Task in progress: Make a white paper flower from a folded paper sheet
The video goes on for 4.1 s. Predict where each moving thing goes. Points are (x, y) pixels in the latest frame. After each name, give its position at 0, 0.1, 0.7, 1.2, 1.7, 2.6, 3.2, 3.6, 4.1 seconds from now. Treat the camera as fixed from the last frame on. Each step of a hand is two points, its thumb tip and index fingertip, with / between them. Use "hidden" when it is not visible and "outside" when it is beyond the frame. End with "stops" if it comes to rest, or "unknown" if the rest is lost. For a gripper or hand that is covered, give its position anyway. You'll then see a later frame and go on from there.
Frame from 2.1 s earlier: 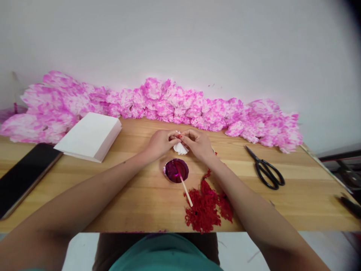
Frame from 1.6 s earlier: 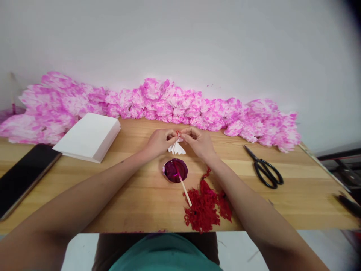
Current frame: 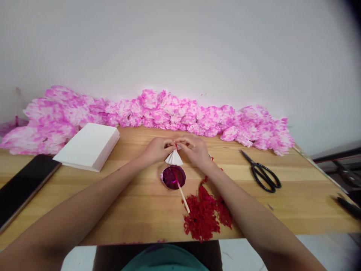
white pleated paper: (174, 154) (175, 154) (174, 154) (174, 154) (175, 153) (173, 151) (175, 151) (174, 148) (175, 144)
left hand: (175, 147)/(175, 151) (175, 148)/(175, 152) (177, 144)/(171, 152) (174, 145)/(171, 152) (175, 147)/(175, 150) (172, 146)/(173, 147) (176, 146)/(173, 149) (172, 144)/(170, 147) (167, 142)/(165, 146)
right hand: (178, 143)/(174, 143) (177, 144)/(173, 143) (177, 143)/(177, 141) (175, 149)/(176, 148) (177, 146)/(176, 147) (178, 147)/(175, 148) (178, 145)/(177, 147) (179, 143)/(176, 144) (183, 140)/(181, 143)

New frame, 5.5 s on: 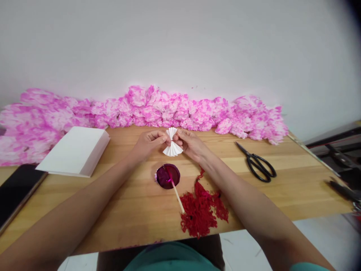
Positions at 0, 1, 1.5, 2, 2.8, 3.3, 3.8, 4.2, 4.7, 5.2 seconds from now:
short red string: (171, 140) (168, 142) (165, 140) (164, 137) (166, 139) (165, 136) (168, 137) (166, 138) (167, 138) (164, 135)
left hand: (170, 138)/(168, 143) (169, 138)/(167, 143) (166, 135)/(165, 141) (162, 131)/(162, 135) (168, 138)/(167, 140) stops
right hand: (177, 130)/(176, 140) (171, 136)/(175, 143) (167, 143)/(166, 142) (172, 134)/(171, 140) (173, 135)/(175, 142) (167, 142)/(166, 134) (169, 138)/(170, 144) (176, 135)/(171, 132) (171, 140)/(165, 132) (170, 141)/(163, 135)

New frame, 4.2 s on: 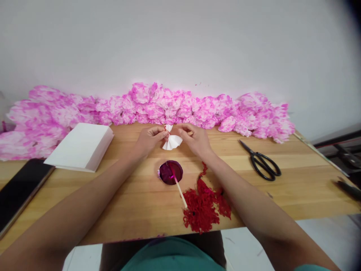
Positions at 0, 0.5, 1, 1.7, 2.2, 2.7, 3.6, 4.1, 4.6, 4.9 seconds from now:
left hand: (171, 133)/(168, 137) (174, 136)/(170, 137) (172, 134)/(169, 136) (173, 140)/(169, 137) (169, 139)/(173, 139) (170, 137)/(170, 138) (169, 136)/(168, 139) (170, 136)/(169, 138) (166, 133)/(166, 136) (171, 135)/(169, 134)
right hand: (179, 132)/(174, 129) (174, 137)/(168, 129) (173, 138)/(166, 132) (173, 139)/(171, 141) (174, 141)/(173, 142) (173, 138)/(168, 133) (173, 138)/(168, 133) (174, 137)/(172, 139) (181, 135)/(180, 136) (178, 134)/(178, 137)

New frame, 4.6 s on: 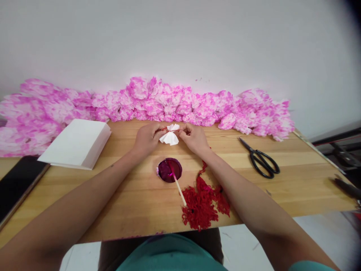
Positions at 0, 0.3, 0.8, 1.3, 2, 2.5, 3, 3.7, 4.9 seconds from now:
white pleated paper: (170, 135) (168, 137) (168, 141) (168, 142) (167, 137) (164, 139) (162, 139) (164, 141) (169, 146)
short red string: (170, 131) (169, 131) (171, 131) (169, 132) (164, 131) (164, 134) (163, 132) (165, 133) (159, 129)
black scissors: (257, 157) (257, 157) (257, 157) (257, 157) (257, 157) (256, 156) (233, 152) (192, 146) (240, 142)
left hand: (165, 130)/(165, 133) (170, 132)/(168, 131) (172, 132)/(168, 132) (173, 132)/(169, 133) (170, 131)/(166, 131) (167, 130)/(164, 134) (165, 128)/(164, 132) (167, 130)/(167, 133) (161, 127)/(160, 131)
right hand: (181, 132)/(179, 134) (178, 131)/(177, 134) (177, 130)/(178, 133) (176, 130)/(178, 133) (197, 124)/(197, 129) (264, 161)/(262, 158) unknown

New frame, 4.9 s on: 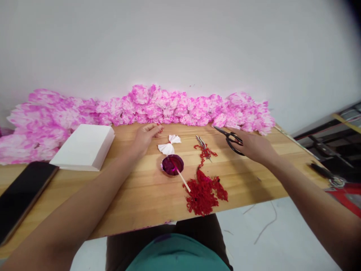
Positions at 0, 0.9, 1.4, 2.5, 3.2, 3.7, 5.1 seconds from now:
white pleated paper: (170, 145) (165, 146) (169, 138) (171, 138) (171, 133) (175, 130) (170, 138)
black scissors: (231, 138) (237, 147) stops
right hand: (228, 141)/(226, 130) (170, 147)/(167, 150) (177, 132)/(175, 130) (175, 145)/(174, 136) (179, 131)/(176, 133) (182, 127)/(182, 133) (177, 136)/(174, 137)

